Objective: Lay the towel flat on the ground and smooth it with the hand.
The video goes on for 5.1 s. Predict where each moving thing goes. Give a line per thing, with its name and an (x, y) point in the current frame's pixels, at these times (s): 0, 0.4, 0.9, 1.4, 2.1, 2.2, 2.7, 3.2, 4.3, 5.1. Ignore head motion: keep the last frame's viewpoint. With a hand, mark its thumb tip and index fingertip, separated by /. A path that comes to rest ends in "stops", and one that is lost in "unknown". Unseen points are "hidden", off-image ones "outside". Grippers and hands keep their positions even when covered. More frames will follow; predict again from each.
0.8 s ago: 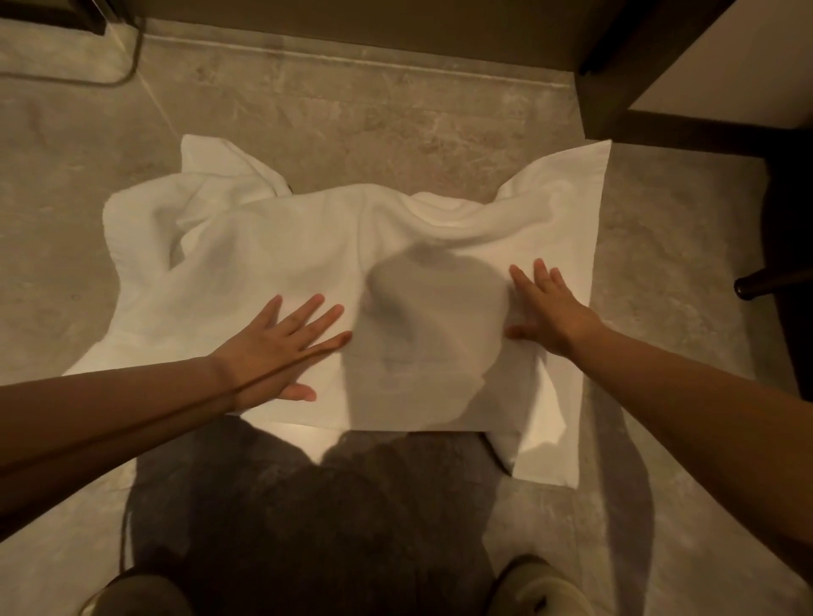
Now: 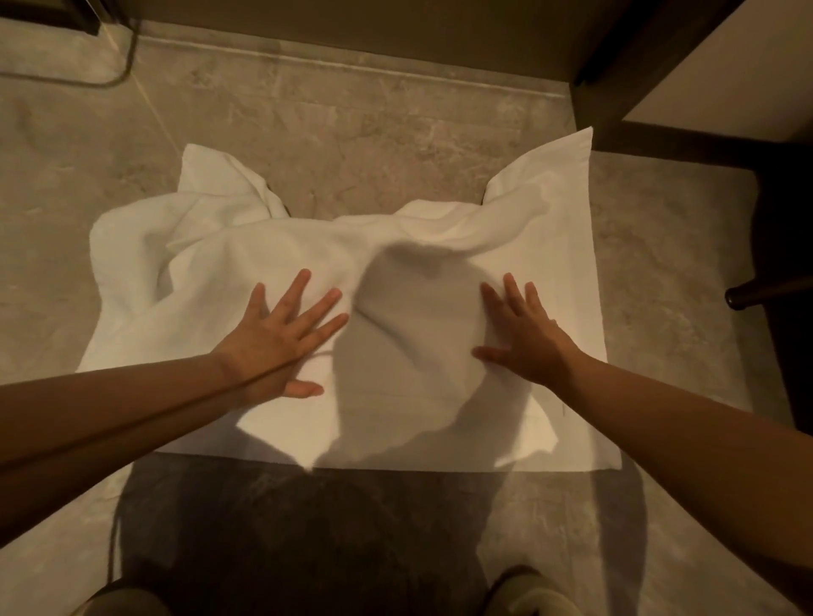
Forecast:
white towel: (362, 324) (366, 331) (366, 331) (364, 339) (355, 343) (354, 342) (355, 328) (351, 319) (342, 305) (347, 300)
left hand: (324, 387)/(342, 310) (338, 369)/(346, 304) (342, 278)/(370, 248) (339, 232)/(355, 211) (298, 252)/(305, 244) (292, 243)/(298, 233) (296, 234)/(295, 186) (310, 260)/(295, 198) (351, 277)/(362, 236) (344, 267)/(332, 222)
right hand: (473, 349)/(489, 282) (476, 308)/(498, 264) (474, 266)/(475, 260) (457, 223)/(451, 203) (450, 237)/(437, 229) (454, 234)/(439, 227) (444, 250)/(450, 202) (433, 256)/(470, 202) (464, 256)/(498, 224) (475, 259)/(511, 220)

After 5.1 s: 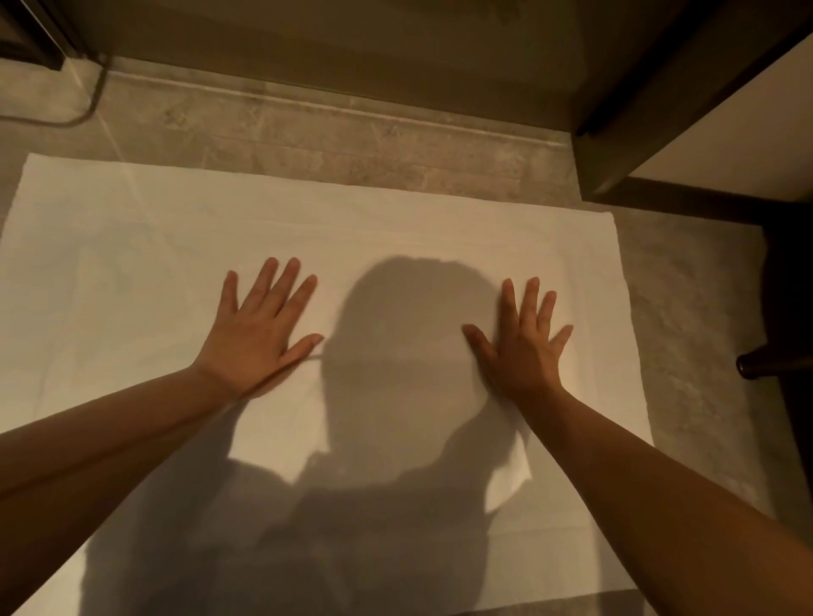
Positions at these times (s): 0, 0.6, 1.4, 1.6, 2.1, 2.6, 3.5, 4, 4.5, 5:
white towel: (324, 368) (331, 360) (338, 372) (336, 368) (348, 378) (356, 374) (358, 366) (350, 368) stops
left hand: (321, 334)/(311, 280) (332, 347)/(326, 276) (161, 316)/(143, 256) (150, 309)/(131, 248) (219, 386)/(189, 308) (229, 390)/(191, 308) (229, 377)/(195, 297) (229, 381)/(192, 301) (257, 399)/(247, 316) (237, 414)/(240, 348)
right hand: (468, 324)/(508, 280) (460, 325)/(491, 275) (263, 345)/(285, 274) (251, 344)/(277, 272) (355, 349)/(404, 297) (406, 374)/(461, 322) (410, 365)/(462, 313) (411, 370)/(461, 317) (394, 390)/(431, 325) (424, 393)/(453, 334)

